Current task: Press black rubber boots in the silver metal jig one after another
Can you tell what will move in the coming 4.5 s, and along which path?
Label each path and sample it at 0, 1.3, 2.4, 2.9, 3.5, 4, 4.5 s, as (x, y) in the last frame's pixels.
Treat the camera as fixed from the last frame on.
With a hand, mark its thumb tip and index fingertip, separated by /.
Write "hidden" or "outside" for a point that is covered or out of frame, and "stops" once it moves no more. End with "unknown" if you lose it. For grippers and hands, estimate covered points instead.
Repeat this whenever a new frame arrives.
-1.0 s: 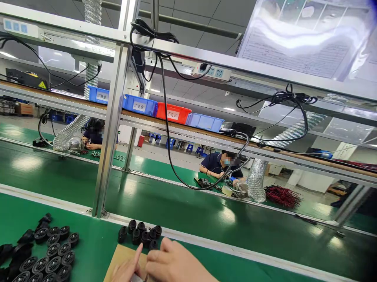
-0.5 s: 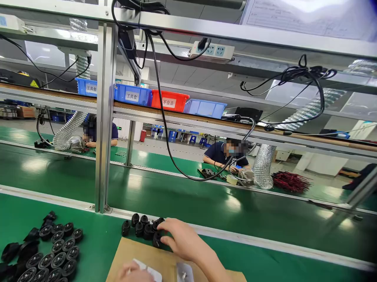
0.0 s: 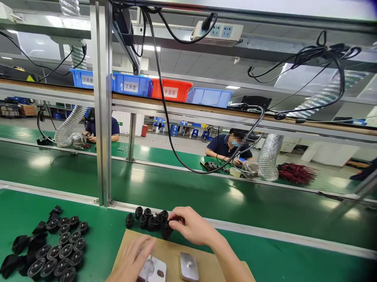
silver slotted jig base: (153, 270) (152, 264) (151, 261) (151, 265) (148, 262) (144, 257) hidden
silver metal press block: (189, 266) (189, 266) (178, 246) (162, 247) (155, 258) (156, 257) (152, 253)
black rubber boot: (167, 230) (152, 248) (152, 257) (152, 257) hidden hidden hidden
left hand: outside/(154, 238) (143, 260)/(142, 229) (141, 272)/(148, 231) (145, 279)/(147, 231) (150, 277)/(142, 225) (147, 254)/(141, 215) (149, 242)/(145, 213)
right hand: (172, 223)/(170, 226) (154, 249)/(151, 239) (188, 271)/(176, 243) (170, 264)/(160, 245) (164, 279)/(139, 252) (155, 273)/(150, 250) (156, 252)/(145, 233)

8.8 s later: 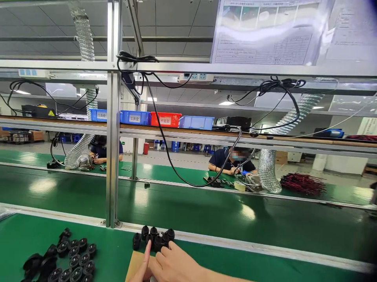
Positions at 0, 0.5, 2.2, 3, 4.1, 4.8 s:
silver slotted jig base: hidden hidden outside (161, 280) (161, 281) (155, 281)
silver metal press block: hidden hidden outside outside outside (166, 266)
black rubber boot: (170, 235) (170, 235) (176, 233) (162, 263) (161, 274) hidden
left hand: (160, 274)/(155, 237) (165, 256)/(161, 238) outside/(159, 254) (152, 278)/(152, 249) outside/(153, 251) outside/(154, 252)
right hand: (153, 278)/(155, 269) outside (181, 227)/(178, 230) (163, 257)/(164, 259) outside outside/(164, 269)

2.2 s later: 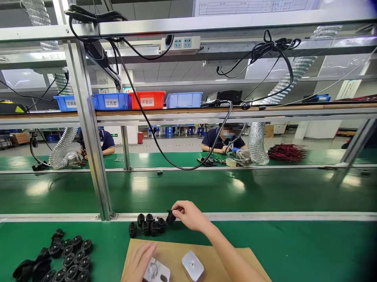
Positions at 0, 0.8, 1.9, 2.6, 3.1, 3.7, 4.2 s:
silver slotted jig base: (157, 273) (158, 265) (158, 265) (153, 266) (151, 268) stops
silver metal press block: (193, 265) (193, 265) (189, 267) (159, 255) (158, 263) (160, 261) (161, 266)
black rubber boot: (171, 218) (158, 250) (158, 258) hidden hidden hidden hidden
left hand: outside/(155, 241) (149, 266)/(148, 237) (151, 274)/(149, 239) (155, 280)/(150, 239) (155, 278)/(147, 235) (155, 277)/(142, 230) (152, 279)/(142, 229)
right hand: (175, 212)/(173, 214) (157, 244)/(159, 246) outside/(187, 261) (164, 277)/(159, 255) (167, 277)/(152, 258) outside/(149, 248) outside/(148, 257)

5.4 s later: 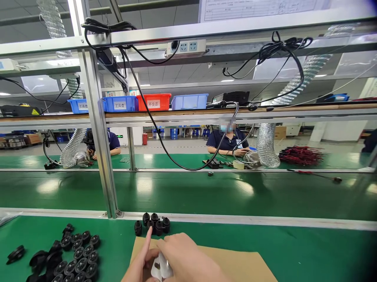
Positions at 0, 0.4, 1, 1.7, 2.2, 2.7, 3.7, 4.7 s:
silver slotted jig base: (157, 269) (157, 267) (156, 268) (156, 269) (154, 269) (153, 271) outside (156, 267)
silver metal press block: (166, 266) (161, 267) (159, 269) (157, 271) (158, 271) (154, 277) (159, 266) (201, 260)
left hand: (156, 279)/(150, 227) (165, 265)/(149, 227) (162, 266)/(163, 231) (163, 277)/(159, 229) outside/(155, 230) (165, 272)/(159, 228) outside/(150, 228) (153, 260)/(149, 232)
right hand: outside/(163, 265) (162, 274)/(168, 265) (156, 267)/(161, 263) (170, 265)/(167, 256) outside/(174, 265) (169, 281)/(160, 264) (167, 276)/(161, 273) (190, 261)/(179, 236)

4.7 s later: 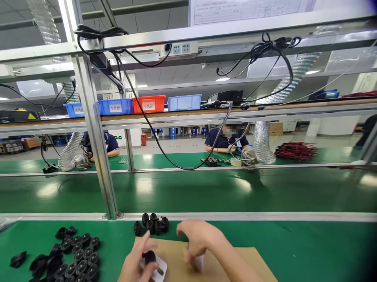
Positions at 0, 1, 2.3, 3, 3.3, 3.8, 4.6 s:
silver slotted jig base: (156, 267) hidden (162, 264) (162, 265) (161, 265) (163, 263) (154, 264)
silver metal press block: (196, 258) (192, 258) (192, 258) (192, 258) (192, 258) (191, 253) (160, 251)
black rubber boot: (150, 258) (192, 281) stops
black rubber boot: (164, 225) (171, 221) (160, 251) (160, 248) (160, 249) (161, 257) hidden
right hand: (188, 260)/(178, 236) (176, 214)/(172, 216) (161, 244)/(162, 248) (163, 253)/(162, 251) (164, 257)/(162, 250) (207, 281)/(189, 250) (170, 271)/(158, 252)

